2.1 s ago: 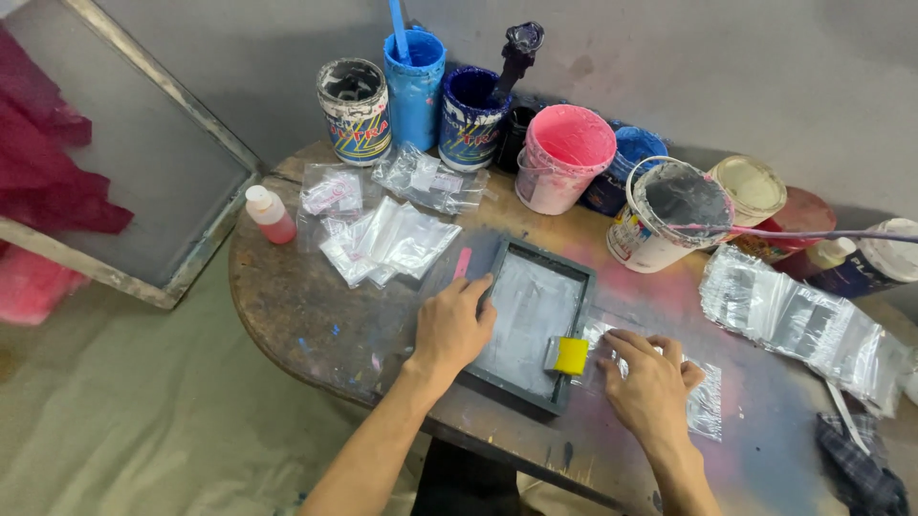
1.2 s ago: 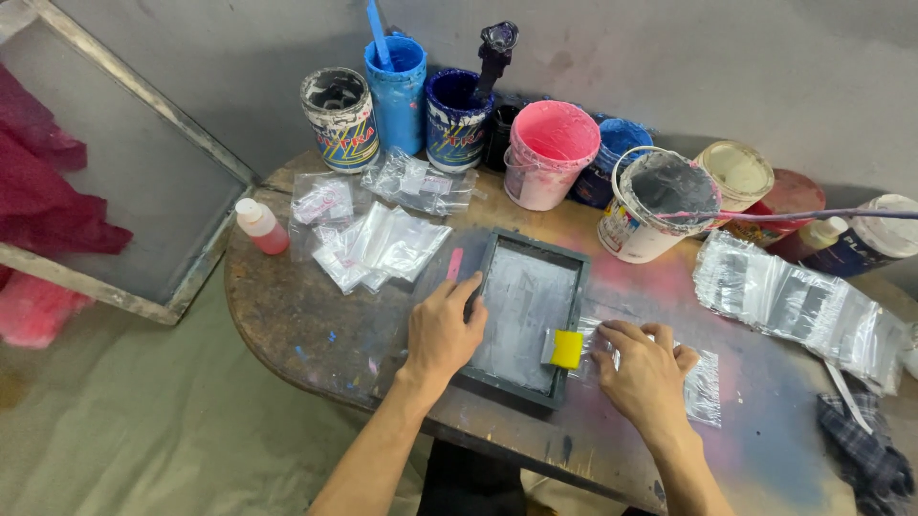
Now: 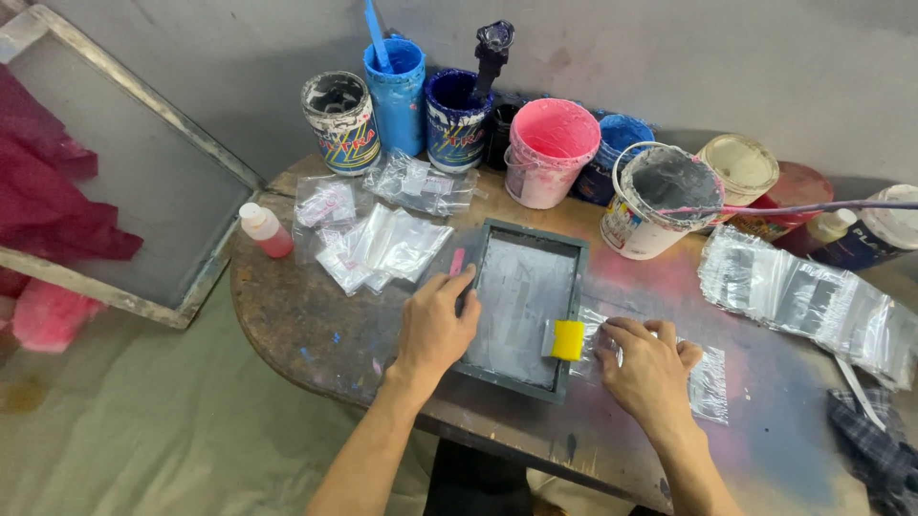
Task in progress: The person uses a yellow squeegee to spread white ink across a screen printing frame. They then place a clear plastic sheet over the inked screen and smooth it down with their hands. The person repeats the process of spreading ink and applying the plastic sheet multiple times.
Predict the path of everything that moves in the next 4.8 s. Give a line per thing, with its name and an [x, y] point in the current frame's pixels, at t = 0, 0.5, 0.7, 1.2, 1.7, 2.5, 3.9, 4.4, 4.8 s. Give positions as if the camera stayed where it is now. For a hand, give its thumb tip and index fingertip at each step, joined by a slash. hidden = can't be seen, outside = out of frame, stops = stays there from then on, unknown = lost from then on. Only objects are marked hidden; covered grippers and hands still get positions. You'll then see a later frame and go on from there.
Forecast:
small black screen printing frame: [519, 310] [498, 315] [506, 327] [570, 395] [599, 424] [527, 326] stops
yellow squeegee: [564, 340] [545, 340] [553, 354] [616, 441] [636, 488] [571, 351] [561, 346] stops
clear plastic strip with gray printed bars: [671, 370] [612, 354] [623, 358] [652, 367] [652, 337] [705, 343] [717, 339] [822, 308] [840, 314]
left hand: [472, 293]/[472, 267] [452, 296]/[453, 270] [458, 306]/[461, 283] [526, 358]/[531, 330] [553, 390]/[563, 364] [490, 311]/[486, 285] [623, 268]/[622, 268] [717, 260]/[715, 260] [753, 247]/[744, 244]
right hand: [604, 349]/[600, 333] [677, 334]/[674, 323] [739, 349]/[730, 341] [724, 361]/[713, 357] [772, 341]/[767, 341] [847, 362]/[841, 360] [866, 368]/[857, 365] outside outside

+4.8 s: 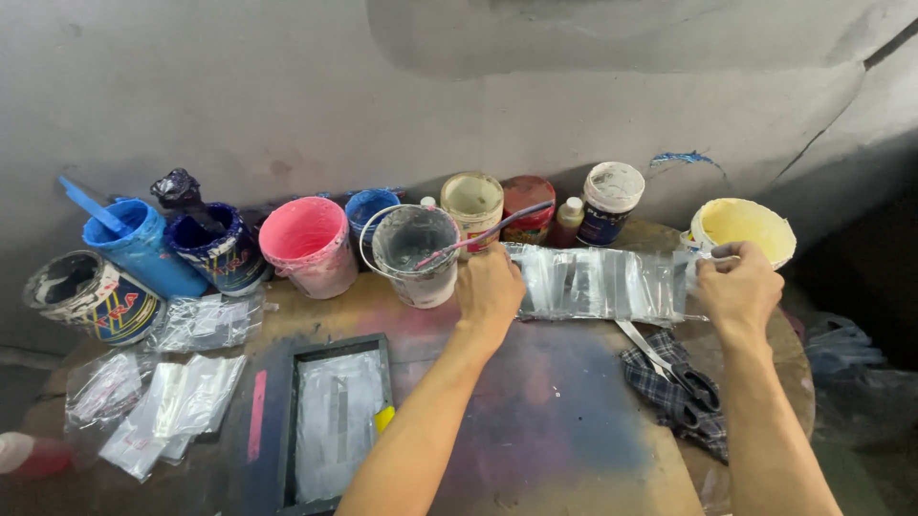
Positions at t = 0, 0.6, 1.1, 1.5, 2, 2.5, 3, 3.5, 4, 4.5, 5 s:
small black screen printing frame: [340, 423] [340, 423] [340, 423] [340, 423] [333, 441] [351, 431] [520, 424] [566, 429] [491, 363] stops
yellow squeegee: [383, 420] [383, 420] [383, 420] [383, 420] [383, 420] [420, 424] [592, 413] [642, 420] [659, 411] hidden hidden
clear plastic strip with gray printed bars: [605, 284] [599, 286] [590, 283] [583, 271] stops
left hand: [503, 264]/[497, 263] [493, 263]/[500, 261] [516, 279]/[517, 269] [457, 343]/[452, 356] [271, 440]/[245, 421] [273, 443]/[263, 411] [461, 428]/[456, 390] [514, 432]/[513, 397] [477, 431]/[483, 402] [264, 407]/[265, 414] [246, 428]/[236, 420]
right hand: [707, 265]/[713, 258] [693, 264]/[698, 257] [662, 290]/[661, 286] [503, 368]/[515, 396] [412, 449]/[395, 431] [448, 459]/[414, 434] [624, 452]/[597, 421] [673, 450]/[654, 427] [685, 377]/[680, 395] [300, 391]/[297, 386] [196, 431]/[201, 393]

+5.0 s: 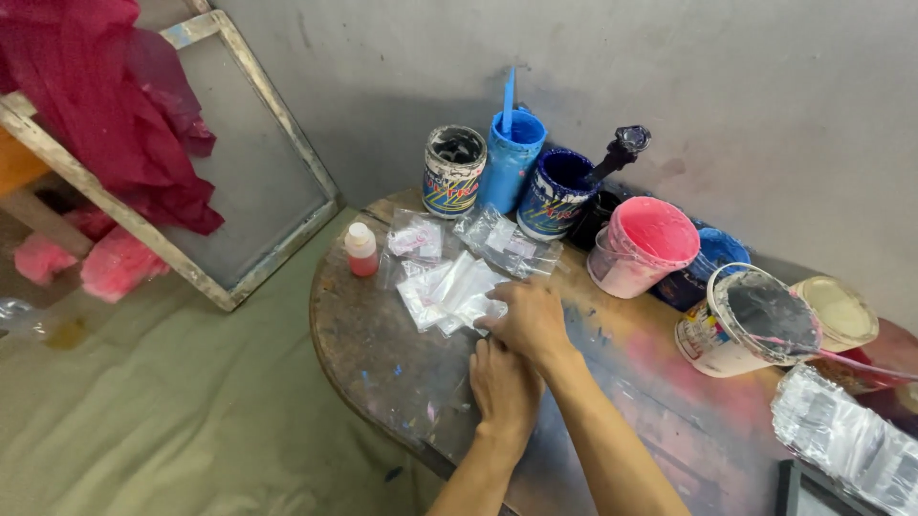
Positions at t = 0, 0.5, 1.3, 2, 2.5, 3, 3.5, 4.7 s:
clear plastic strip: [473, 291] [468, 289] [470, 282] [470, 289] [493, 297] [509, 305] [527, 304] [569, 339]
left hand: [520, 353]/[518, 342] [517, 350]/[508, 341] [518, 347]/[507, 342] [494, 325]/[475, 307] [513, 315]/[506, 315] [505, 312]/[506, 317] [541, 334]/[541, 317] [565, 375]/[546, 336]
right hand: [477, 324]/[490, 297] [468, 333]/[491, 304] [487, 318]/[476, 292] [506, 305]/[500, 295] [515, 324]/[512, 315] [529, 313]/[530, 306] [547, 299]/[546, 285] [604, 370]/[598, 361]

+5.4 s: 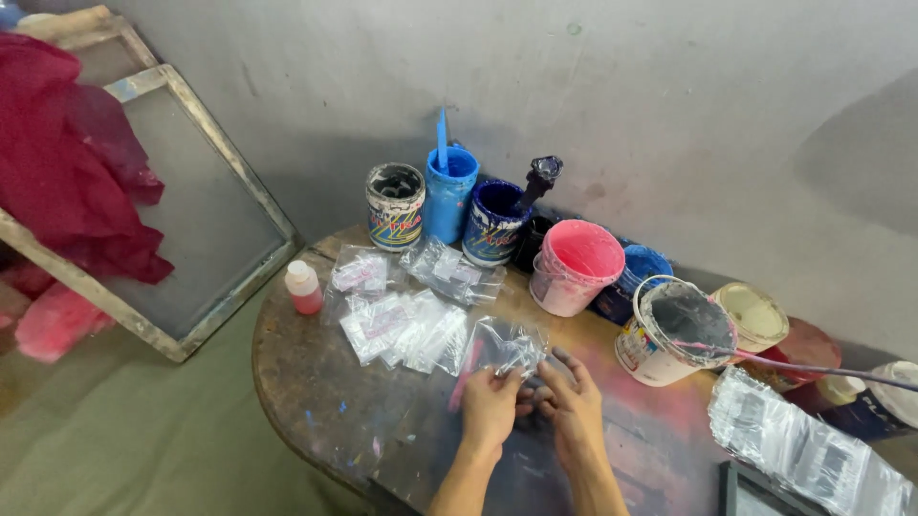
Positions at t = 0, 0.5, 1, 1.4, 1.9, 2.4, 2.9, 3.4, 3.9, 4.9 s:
clear plastic strip: [505, 351] [509, 354] [512, 351] [512, 350] [508, 359] [514, 350] [537, 393] [545, 389] [543, 380] [561, 409]
left hand: [521, 369]/[525, 374] [520, 360]/[520, 383] [522, 361]/[525, 382] [513, 364]/[515, 381] [477, 370]/[461, 375] [535, 389]/[515, 340] [498, 351]/[443, 316] [515, 394]/[499, 339] [462, 336]/[463, 342] [499, 356]/[466, 363]
right hand: [542, 364]/[553, 348] [542, 370]/[552, 348] [532, 377]/[527, 374] [553, 359]/[551, 359] [551, 346]/[549, 345] [556, 376]/[552, 372] [625, 450]/[620, 443] [623, 453]/[635, 427] [557, 453]/[585, 413] [661, 459]/[681, 461]

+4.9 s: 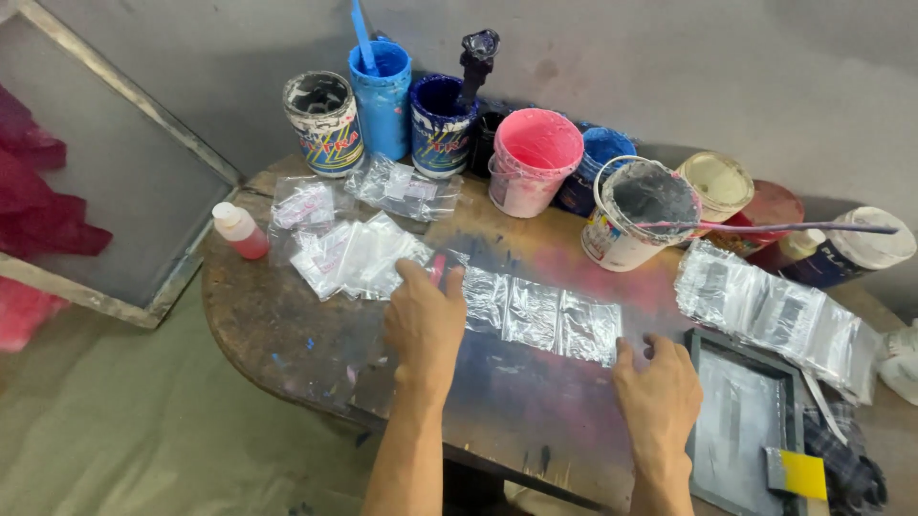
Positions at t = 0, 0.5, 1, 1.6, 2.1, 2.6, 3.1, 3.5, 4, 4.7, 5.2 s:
small black screen printing frame: [743, 423] [743, 423] [743, 423] [743, 423] [743, 423] [743, 423] [743, 423] [894, 462] [906, 447] [764, 393] [741, 389]
yellow squeegee: [796, 473] [796, 473] [796, 473] [796, 473] [796, 473] [796, 473] [796, 473] [796, 473] [781, 453] [721, 424] [718, 421]
clear plastic strip: [528, 311] [533, 314] [566, 328] [555, 327] [551, 342] [556, 348] [559, 351] [540, 347] stops
left hand: [457, 270]/[424, 283] [502, 321]/[491, 295] [502, 320]/[490, 291] [538, 347]/[527, 308] [531, 363]/[523, 324] [552, 376]/[549, 333] [606, 387]/[595, 351] [710, 432]/[682, 399] [680, 408]/[668, 378] [624, 386]/[618, 357] [623, 384]/[616, 355]
right hand: [626, 341]/[647, 339] [609, 344]/[642, 331] [695, 362]/[747, 340] [570, 375]/[604, 343] [577, 408]/[627, 366] [585, 416]/[624, 383] [666, 429]/[685, 405] [822, 510]/[831, 509] [775, 496]/[784, 484] [721, 464]/[727, 452] [719, 463]/[726, 451]

